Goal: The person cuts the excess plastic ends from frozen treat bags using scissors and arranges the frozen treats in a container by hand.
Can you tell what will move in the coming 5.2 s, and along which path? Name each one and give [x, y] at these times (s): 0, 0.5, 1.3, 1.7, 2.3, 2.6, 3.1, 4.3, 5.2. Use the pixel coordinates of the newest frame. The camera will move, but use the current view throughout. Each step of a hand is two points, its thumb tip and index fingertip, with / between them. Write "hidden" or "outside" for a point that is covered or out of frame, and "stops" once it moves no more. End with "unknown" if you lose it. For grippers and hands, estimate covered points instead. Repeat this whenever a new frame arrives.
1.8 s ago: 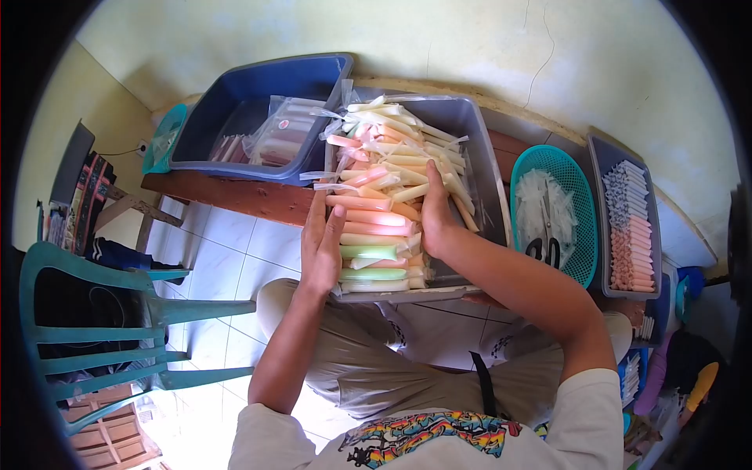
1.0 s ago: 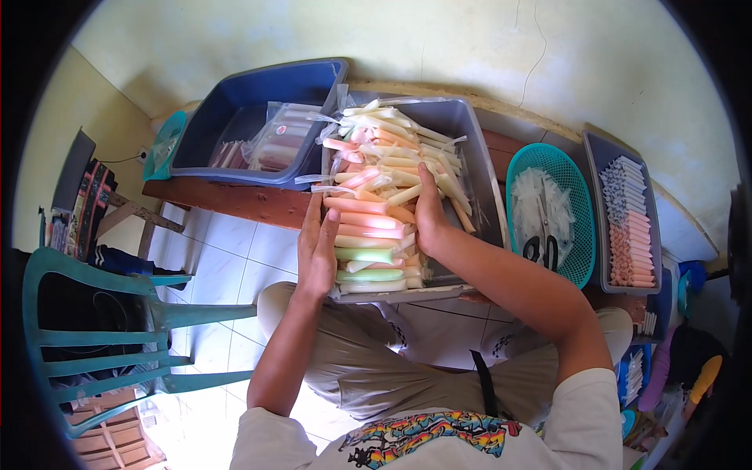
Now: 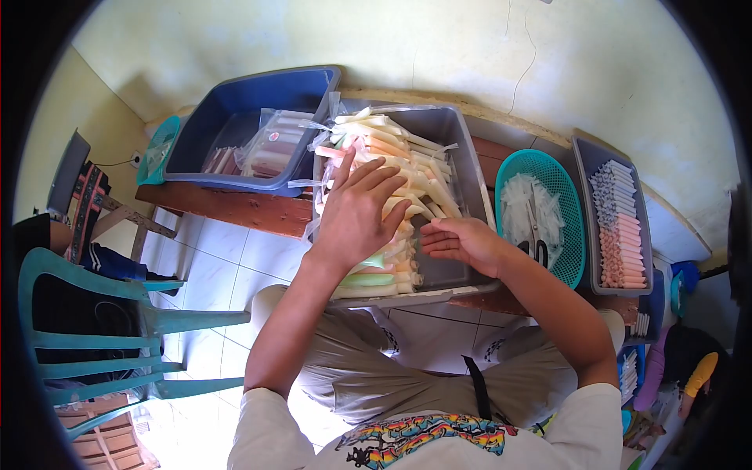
white frozen treat in plastic sleeve: hidden hidden hidden hidden [425, 147] [356, 145] [344, 157] [361, 156] [340, 158]
left hand: [402, 201]/[402, 175] [411, 170]/[411, 160] [405, 168]/[406, 160] [403, 164]/[406, 156] [369, 137]/[371, 123] [331, 118]/[330, 116] [324, 149]/[319, 142] [331, 168]/[333, 152] [315, 158]/[313, 148]
right hand: [434, 216]/[424, 229] [439, 181]/[439, 164] [425, 201]/[435, 181] [429, 198]/[435, 184] [430, 159]/[430, 141] [370, 160]/[360, 139] [349, 169]/[336, 145] [378, 160]/[359, 133] [343, 170]/[344, 162]

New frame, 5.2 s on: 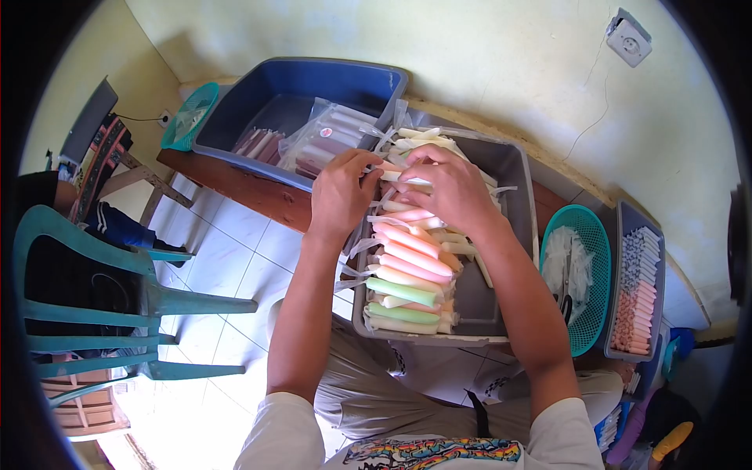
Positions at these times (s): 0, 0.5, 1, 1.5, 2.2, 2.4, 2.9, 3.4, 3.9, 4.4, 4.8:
white frozen treat in plastic sleeve: hidden hidden hidden hidden [464, 210] [466, 210] [467, 206] [500, 192] [543, 224] [579, 255] [577, 256]
left hand: [376, 172]/[376, 160] [378, 170]/[376, 159] [377, 172]/[373, 164] [392, 169]/[385, 158] [451, 204]/[450, 192] [452, 207]/[450, 194] [447, 202]/[452, 190] [475, 196]/[470, 182] [535, 241]/[538, 221] [570, 267]/[575, 251] [569, 269]/[574, 254]
right hand: [406, 193]/[408, 184] [412, 191]/[418, 183] [441, 192]/[445, 180] [442, 195]/[451, 179] [483, 224]/[481, 208] [482, 223]/[480, 203] [476, 221]/[478, 210] [497, 210]/[505, 195] [539, 245]/[555, 224] [573, 291]/[584, 269] [548, 309]/[569, 283]

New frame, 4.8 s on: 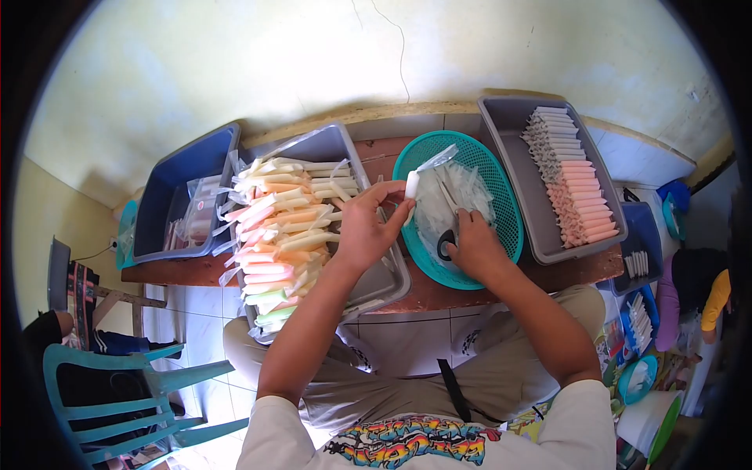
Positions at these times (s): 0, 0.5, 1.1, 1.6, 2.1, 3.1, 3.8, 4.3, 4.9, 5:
black-handled scissors: [455, 220] [464, 211] [441, 224] [444, 219] [448, 237] [459, 215] [453, 216] stops
white frozen treat in plastic sleeve: [411, 187] [395, 182] [400, 191] [402, 199] [411, 205] [399, 196] [400, 198] [364, 181] [288, 160] [292, 155]
left hand: [409, 203]/[407, 186] [394, 198]/[392, 177] [395, 206]/[395, 184] [399, 213]/[402, 189] [401, 220]/[405, 200] [391, 208]/[394, 189] [390, 211]/[393, 194] [364, 196]/[362, 182] [277, 170]/[267, 153] [271, 169]/[263, 146]
right hand: [449, 249]/[462, 211] [462, 243]/[471, 195] [433, 274]/[434, 197] [433, 265]/[439, 195] [432, 265]/[448, 215] [447, 243]/[463, 199] [451, 247]/[458, 205] [379, 223]/[382, 190] [303, 167]/[302, 157] [308, 159]/[306, 152]

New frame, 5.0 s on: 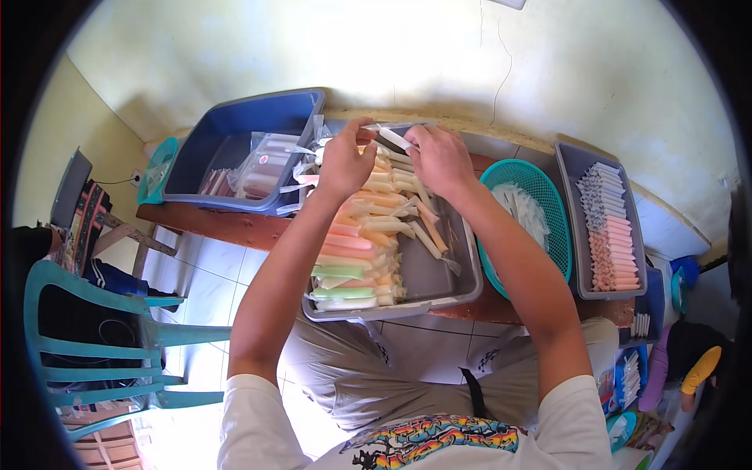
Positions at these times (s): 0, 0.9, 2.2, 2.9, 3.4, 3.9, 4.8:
black-handled scissors: [518, 223] [518, 223] [518, 223] [518, 223] [518, 223] [518, 223] [514, 243]
white frozen treat in plastic sleeve: [396, 139] [399, 157] hidden hidden hidden hidden hidden
white frozen treat in plastic sleeve: hidden hidden [407, 179] [421, 168] [481, 190] [518, 212] [505, 205]
left hand: [371, 145]/[367, 120] [391, 172]/[391, 169] [396, 177]/[394, 173] [411, 174]/[411, 160] [476, 206]/[478, 183] [510, 224]/[515, 207] [500, 217]/[502, 202]
right hand: [411, 148]/[412, 141] [415, 159]/[418, 165] [418, 179]/[419, 177] [426, 160]/[428, 147] [491, 191]/[486, 172] [528, 216]/[526, 201] [505, 265]/[523, 238]

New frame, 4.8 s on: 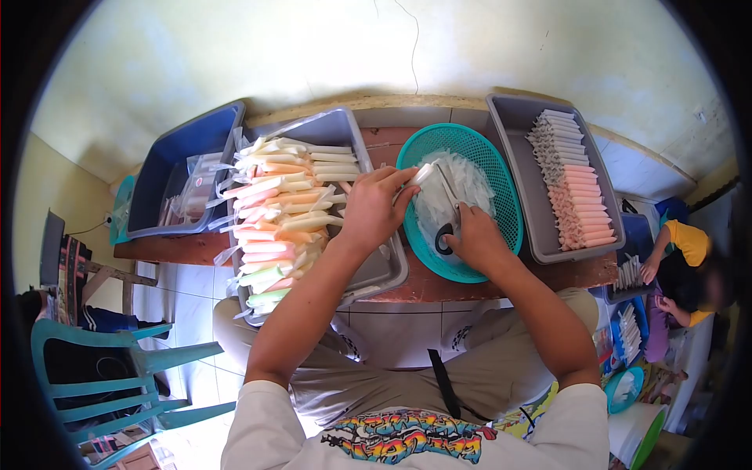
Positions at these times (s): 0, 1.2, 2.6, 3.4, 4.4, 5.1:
left hand: [416, 190]/[416, 173] [398, 178]/[409, 156] [408, 193]/[421, 171] [408, 195]/[419, 174] unknown
right hand: [447, 239]/[463, 207] [459, 260]/[456, 198] [440, 253]/[455, 196] [443, 250]/[457, 200] [450, 230]/[457, 189] [447, 221]/[454, 185]

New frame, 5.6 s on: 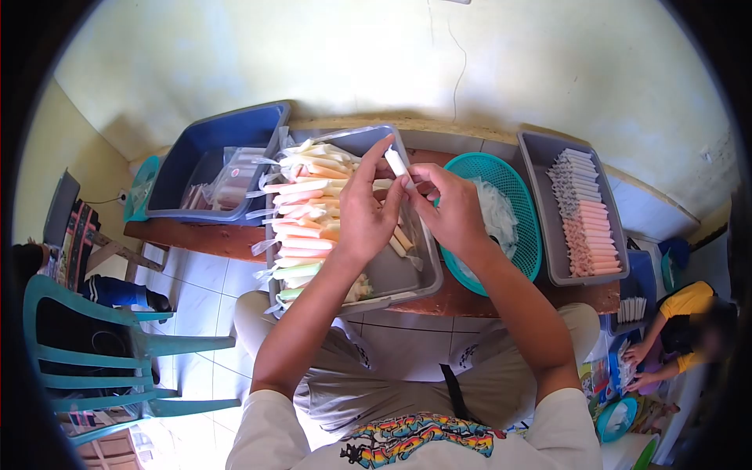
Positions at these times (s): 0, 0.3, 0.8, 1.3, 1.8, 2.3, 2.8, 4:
white frozen treat in plastic sleeve: [397, 167] [369, 157] [367, 168] hidden hidden hidden hidden hidden
left hand: [402, 181]/[390, 138] [359, 161]/[355, 135] [353, 177]/[358, 163] [356, 188]/[360, 173] [356, 190]/[359, 175] [356, 192]/[359, 176] [347, 177]/[351, 172] [363, 221]/[357, 212]
right hand: [405, 188]/[408, 172] [378, 170]/[377, 157] [381, 166]/[379, 169] [382, 168]/[383, 175] [379, 167]/[377, 164] [378, 165]/[372, 159] [368, 170]/[364, 163] [367, 200]/[369, 199]

